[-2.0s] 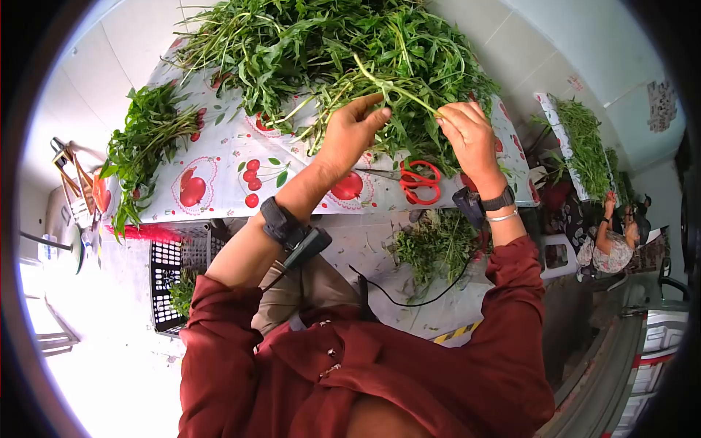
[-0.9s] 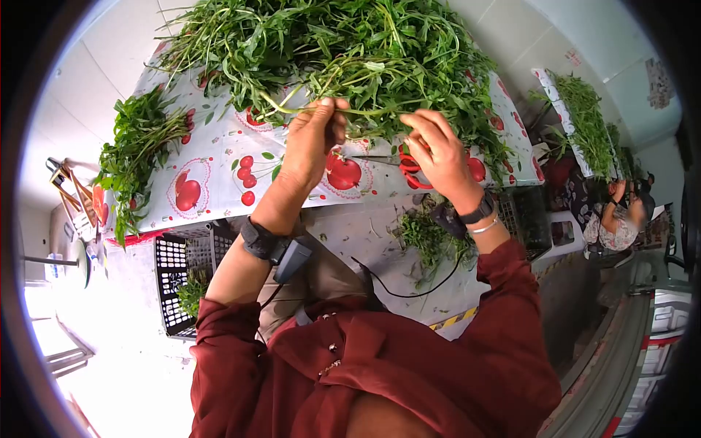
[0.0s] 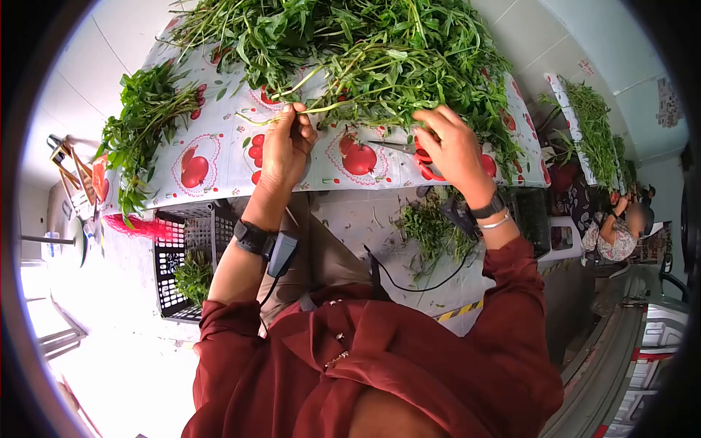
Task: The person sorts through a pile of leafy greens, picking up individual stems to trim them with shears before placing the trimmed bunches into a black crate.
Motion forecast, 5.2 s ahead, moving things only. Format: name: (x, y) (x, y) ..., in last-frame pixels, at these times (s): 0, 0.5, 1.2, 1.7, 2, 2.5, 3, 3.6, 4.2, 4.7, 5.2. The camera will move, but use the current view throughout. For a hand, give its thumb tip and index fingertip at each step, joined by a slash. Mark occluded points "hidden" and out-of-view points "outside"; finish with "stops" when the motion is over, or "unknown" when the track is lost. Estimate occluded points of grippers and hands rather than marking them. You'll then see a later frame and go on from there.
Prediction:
bunch of leafy green stems: (345, 104) (343, 106) (339, 109) (344, 109) (344, 104) (350, 114) (339, 117) (321, 125) (331, 131) (339, 119) (335, 118)
left hand: (288, 107)/(300, 108) (287, 107)/(301, 110) (287, 107)/(301, 110) (296, 107)/(308, 112) (295, 108)/(307, 112) (300, 107)/(314, 111) (319, 114)/(321, 93) (314, 110)/(324, 103) (311, 114)/(320, 118) (309, 109)/(321, 116) (306, 108)/(317, 103)
right hand: (421, 132)/(419, 114) (376, 109)/(376, 95) (372, 111)/(371, 104) (378, 108)/(381, 108) (378, 96)/(379, 98) (445, 48)/(435, 47) (298, 70)/(299, 72) (271, 93)/(275, 91) (288, 104)/(286, 98) (360, 53)/(357, 48) (384, 32)/(381, 25)

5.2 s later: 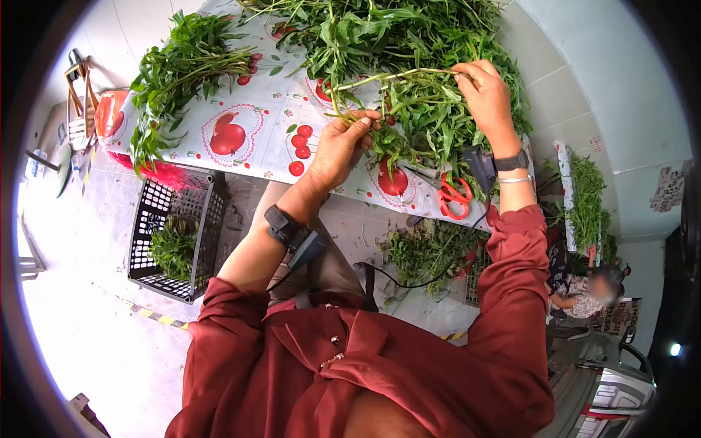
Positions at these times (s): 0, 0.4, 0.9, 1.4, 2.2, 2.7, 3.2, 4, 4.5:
bunch of leafy green stems: (392, 137) (392, 137) (394, 136) (405, 133) (405, 132) (409, 134) (413, 134) stops
right hand: (459, 78)/(457, 70) (480, 100)/(479, 91) (422, 152)/(422, 144) (445, 139)/(444, 129) (427, 144)/(426, 134) (511, 167)/(513, 181) (517, 203)/(520, 190) (503, 167)/(495, 175) (523, 251)/(529, 244)

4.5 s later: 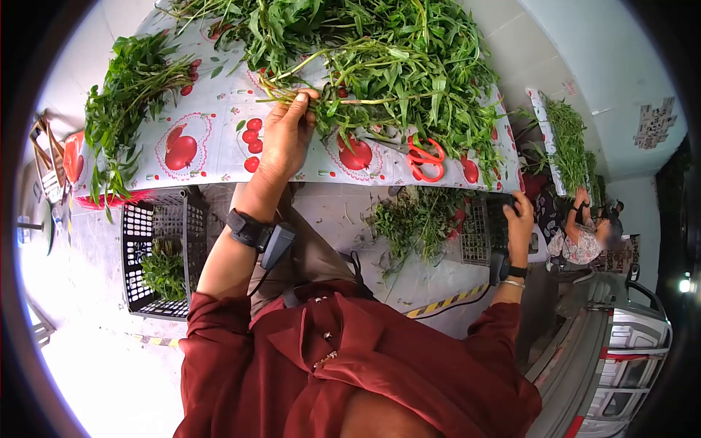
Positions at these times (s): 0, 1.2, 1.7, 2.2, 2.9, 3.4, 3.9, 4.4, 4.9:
bunch of leafy green stems: (367, 102) (357, 107) (355, 93) (353, 93) (350, 91) (351, 89) (352, 89) (347, 96) (350, 98)
right hand: (509, 204)/(514, 195) (398, 111)/(397, 103) (395, 90)/(392, 90) (392, 88)/(390, 88) (391, 81)/(385, 85) (389, 82)/(392, 86) (389, 78)/(388, 75) (427, 60)/(420, 59) (366, 5)/outside

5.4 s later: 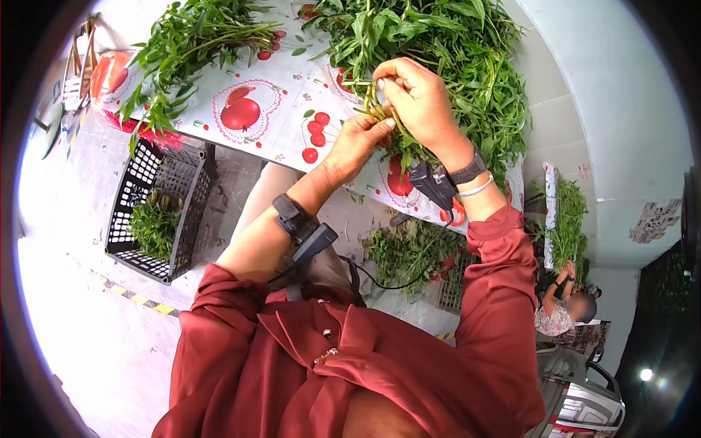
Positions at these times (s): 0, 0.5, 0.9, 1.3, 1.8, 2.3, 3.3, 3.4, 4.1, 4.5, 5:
bunch of leafy green stems: (414, 145) (415, 135) (422, 131) (423, 132) (410, 129) (412, 129) (410, 139) (410, 138) (425, 136) stops
left hand: (395, 119)/(397, 125) (377, 107)/(382, 108) (368, 102)/(375, 104) (368, 102)/(375, 105) (372, 105)/(379, 109) (370, 105)/(376, 108) (381, 110)/(387, 111) (380, 109)/(388, 112) (372, 105)/(380, 106) stops
right hand: (387, 84)/(379, 78) (456, 93)/(452, 92) (475, 151)/(475, 151) (433, 158)/(434, 146) (419, 137)/(420, 135) (437, 132)/(438, 131) (423, 140)/(418, 135) (422, 141)/(420, 138) (536, 132)/(533, 125) (572, 165)/(569, 160) (446, 150)/(449, 140)

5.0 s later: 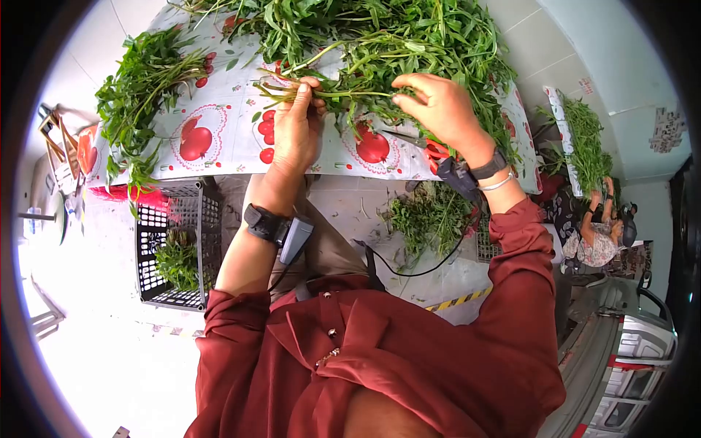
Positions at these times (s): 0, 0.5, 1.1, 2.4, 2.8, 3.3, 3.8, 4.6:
bunch of leafy green stems: (370, 95) (367, 94) (363, 87) (321, 113) (305, 100) (303, 111) (346, 61) (154, 85)
left hand: (305, 84)/(313, 83) (304, 84)/(314, 82) (310, 84)/(319, 85) (327, 93)/(337, 100) (337, 108)/(342, 95) (337, 105)/(343, 92) (344, 46)/(351, 36) (156, 66)/(154, 67)
right hand: (399, 99)/(401, 87) (417, 103)/(415, 95) (413, 85)/(414, 86) (297, 65)/(289, 68) (296, 89)/(286, 85) (295, 102)/(290, 89) (366, 79)/(364, 36) (425, 142)/(424, 129)

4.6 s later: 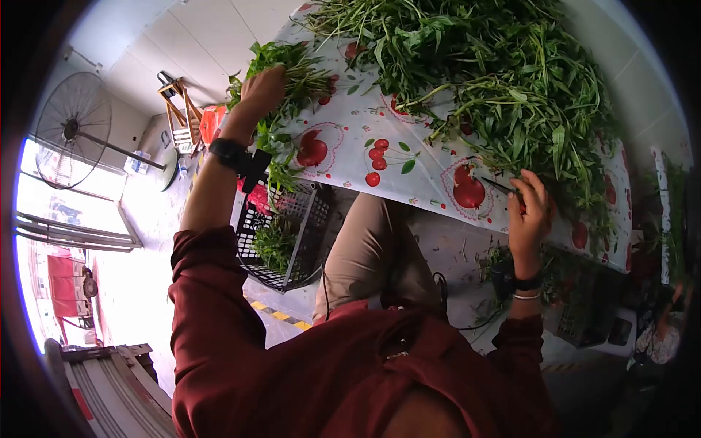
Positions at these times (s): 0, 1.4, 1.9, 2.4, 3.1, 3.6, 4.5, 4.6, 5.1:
bunch of leafy green stems: (279, 96) (283, 88) (293, 80) (295, 81) (279, 90) stops
pale leafy green stalk: (445, 87) (445, 87) (445, 87) (445, 87) (445, 87) (449, 91) (471, 73) (471, 56) (496, 59)
left hand: (281, 80)/(280, 80) (288, 85)/(303, 73) (301, 79)/(310, 69) (294, 75)/(311, 63) (437, 144)/(435, 123) (469, 130)/(461, 128) (443, 79)/(446, 92) (441, 59)/(443, 72) (466, 60)/(459, 71)
right hand: (517, 196)/(517, 182) (511, 194)/(510, 185) (512, 193)/(511, 186) (512, 194)/(511, 187) (510, 195)/(509, 188) (520, 169)/(516, 161) (503, 131)/(500, 139) (503, 131)/(501, 139) (495, 111)/(492, 80)

